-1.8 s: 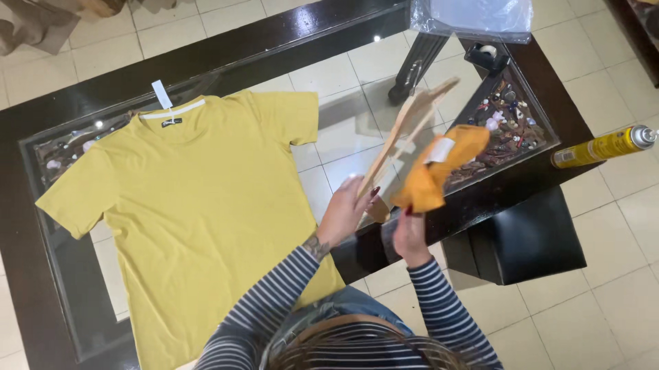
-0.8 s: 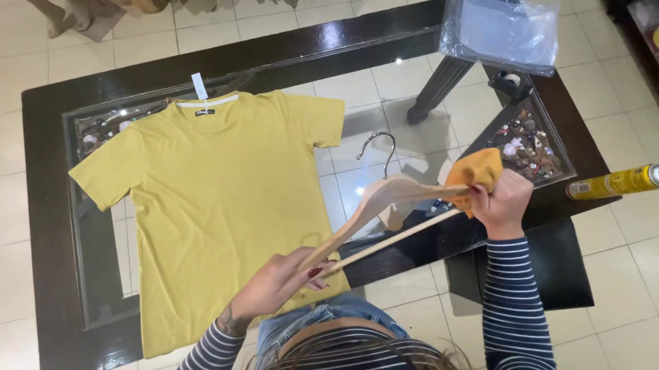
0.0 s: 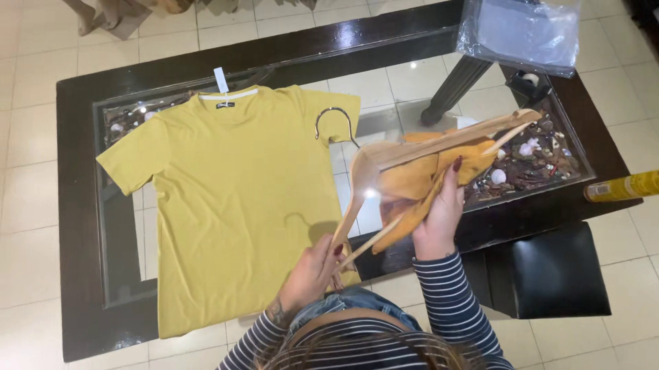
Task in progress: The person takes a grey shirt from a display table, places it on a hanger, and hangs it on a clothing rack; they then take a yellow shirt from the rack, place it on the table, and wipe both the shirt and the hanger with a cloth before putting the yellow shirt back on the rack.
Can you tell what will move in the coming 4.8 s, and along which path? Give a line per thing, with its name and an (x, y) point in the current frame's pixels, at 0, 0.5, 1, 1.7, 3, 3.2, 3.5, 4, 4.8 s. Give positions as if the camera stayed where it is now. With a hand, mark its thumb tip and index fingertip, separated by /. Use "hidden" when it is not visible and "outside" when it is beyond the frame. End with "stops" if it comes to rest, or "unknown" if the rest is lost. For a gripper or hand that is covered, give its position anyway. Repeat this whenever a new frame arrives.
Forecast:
wooden clothes hanger: (383, 180) (364, 163) (342, 162) (298, 175) (410, 188) (429, 178) (444, 188) (430, 153) (432, 147)
orange cleaning cloth: (424, 180) (351, 211) (363, 216) (348, 236) (411, 181) (416, 184) (424, 186) (385, 212) (431, 159)
left hand: (339, 252)/(344, 251) (330, 221)/(327, 189) (335, 201)/(348, 196) (306, 204)/(321, 204) (384, 236)/(374, 240) (369, 225)/(365, 207) (383, 250)/(391, 247) (382, 237)/(382, 253) (376, 251)/(373, 262)
right hand: (461, 163)/(450, 144) (363, 203)/(353, 191) (378, 196)/(363, 185) (351, 228)/(344, 207) (421, 189)/(425, 171) (452, 186)/(450, 172) (468, 189)/(458, 179) (409, 210)/(395, 215) (443, 157)/(482, 122)

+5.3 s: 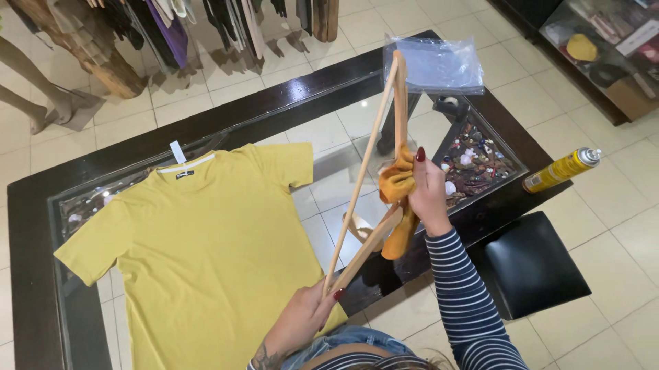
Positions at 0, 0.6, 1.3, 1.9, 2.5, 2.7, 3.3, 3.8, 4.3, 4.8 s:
wooden clothes hanger: (389, 180) (370, 188) (373, 208) (348, 199) (361, 177) (373, 195) (373, 198) (383, 200) (387, 199) (355, 175)
orange cleaning cloth: (398, 190) (388, 187) (381, 174) (382, 183) (407, 205) (414, 186) (431, 197) (410, 218) (412, 214) (336, 251)
left hand: (339, 292)/(338, 299) (331, 292)/(336, 303) (334, 305)/(334, 321) (322, 288)/(330, 301) (324, 287)/(337, 298) (328, 296)/(332, 308) (328, 299)/(333, 311) (330, 301)/(336, 309) (332, 302)/(331, 316) (340, 289)/(342, 311)
right hand: (420, 154)/(393, 163) (395, 163)/(397, 171) (379, 161)/(368, 154) (364, 205)/(366, 203) (435, 211)/(407, 187) (450, 189)/(423, 167) (462, 185)/(447, 184) (420, 210)/(415, 200) (423, 203)/(421, 192) (347, 255)/(338, 236)

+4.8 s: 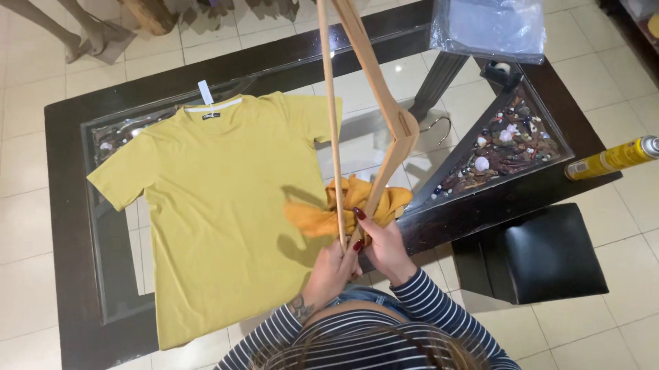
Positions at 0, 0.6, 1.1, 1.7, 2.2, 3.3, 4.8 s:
wooden clothes hanger: (386, 128) (322, 153) (289, 155) (263, 159) (200, 26) (163, 37) (182, 78)
orange cleaning cloth: (352, 208) (358, 227) (440, 192) (442, 175) stops
yellow t-shirt: (235, 208) (235, 208) (235, 208) (235, 208) (235, 208) (255, 200) (210, 191)
left hand: (354, 242)/(353, 264) (287, 189)/(297, 166) (292, 205)/(307, 200) (234, 196)/(251, 189) (185, 117)/(181, 104) (176, 120)/(180, 112) (107, 117)/(102, 82)
right hand: (366, 209)/(359, 190) (361, 222)/(355, 213) (444, 178)/(443, 178) (296, 174)/(285, 164) (210, 17)/(216, 31) (157, 24)/(169, 39) (182, 61)/(191, 74)

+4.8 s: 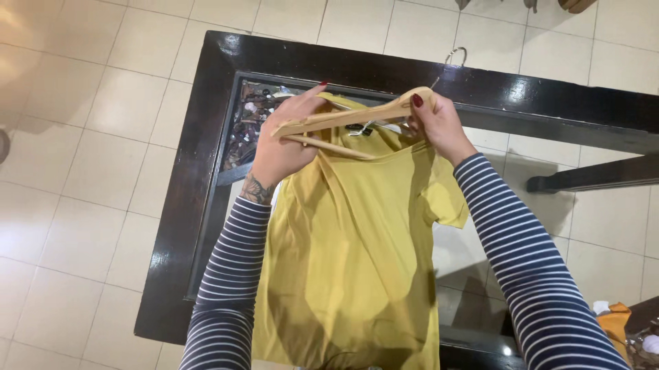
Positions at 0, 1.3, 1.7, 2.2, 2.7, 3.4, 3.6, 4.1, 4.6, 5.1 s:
wooden clothes hanger: (402, 113) (528, 314) (528, 353) outside outside outside outside outside (547, 340) (544, 344)
yellow t-shirt: (352, 236) (397, 302) (399, 310) (402, 316) (401, 314) (400, 331) (402, 328) (417, 358) (418, 340) (412, 341)
left hand: (311, 136)/(329, 96) (386, 230)/(395, 230) (385, 232)/(405, 223) (389, 225)/(406, 217) (397, 241)/(411, 241) (399, 294)/(415, 287) (394, 291)/(410, 283) outside/(471, 369) (422, 339)/(399, 340) (414, 348)/(407, 337)
right hand: (416, 95)/(415, 113) (534, 325)/(544, 323) (531, 365)/(542, 365) outside outside outside outside outside outside (526, 342)/(499, 307)

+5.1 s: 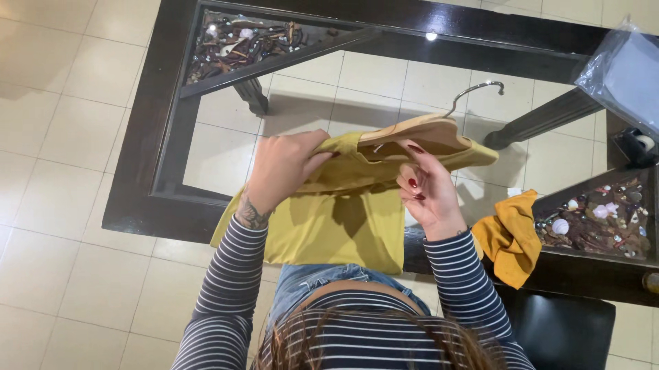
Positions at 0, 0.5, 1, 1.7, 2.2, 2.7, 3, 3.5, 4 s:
wooden clothes hanger: (422, 134) (404, 106) (378, 89) (62, 216) outside outside outside outside outside
yellow t-shirt: (345, 195) (343, 189) (345, 186) (198, 278) outside outside outside outside outside
left hand: (327, 153)/(322, 147) (312, 143)/(304, 137) (270, 125)/(270, 114) outside/(4, 323) outside outside outside outside outside
right hand: (419, 152)/(404, 138) (378, 208)/(368, 192) (469, 134)/(494, 100) (219, 162)/(220, 160) outside outside outside outside outside

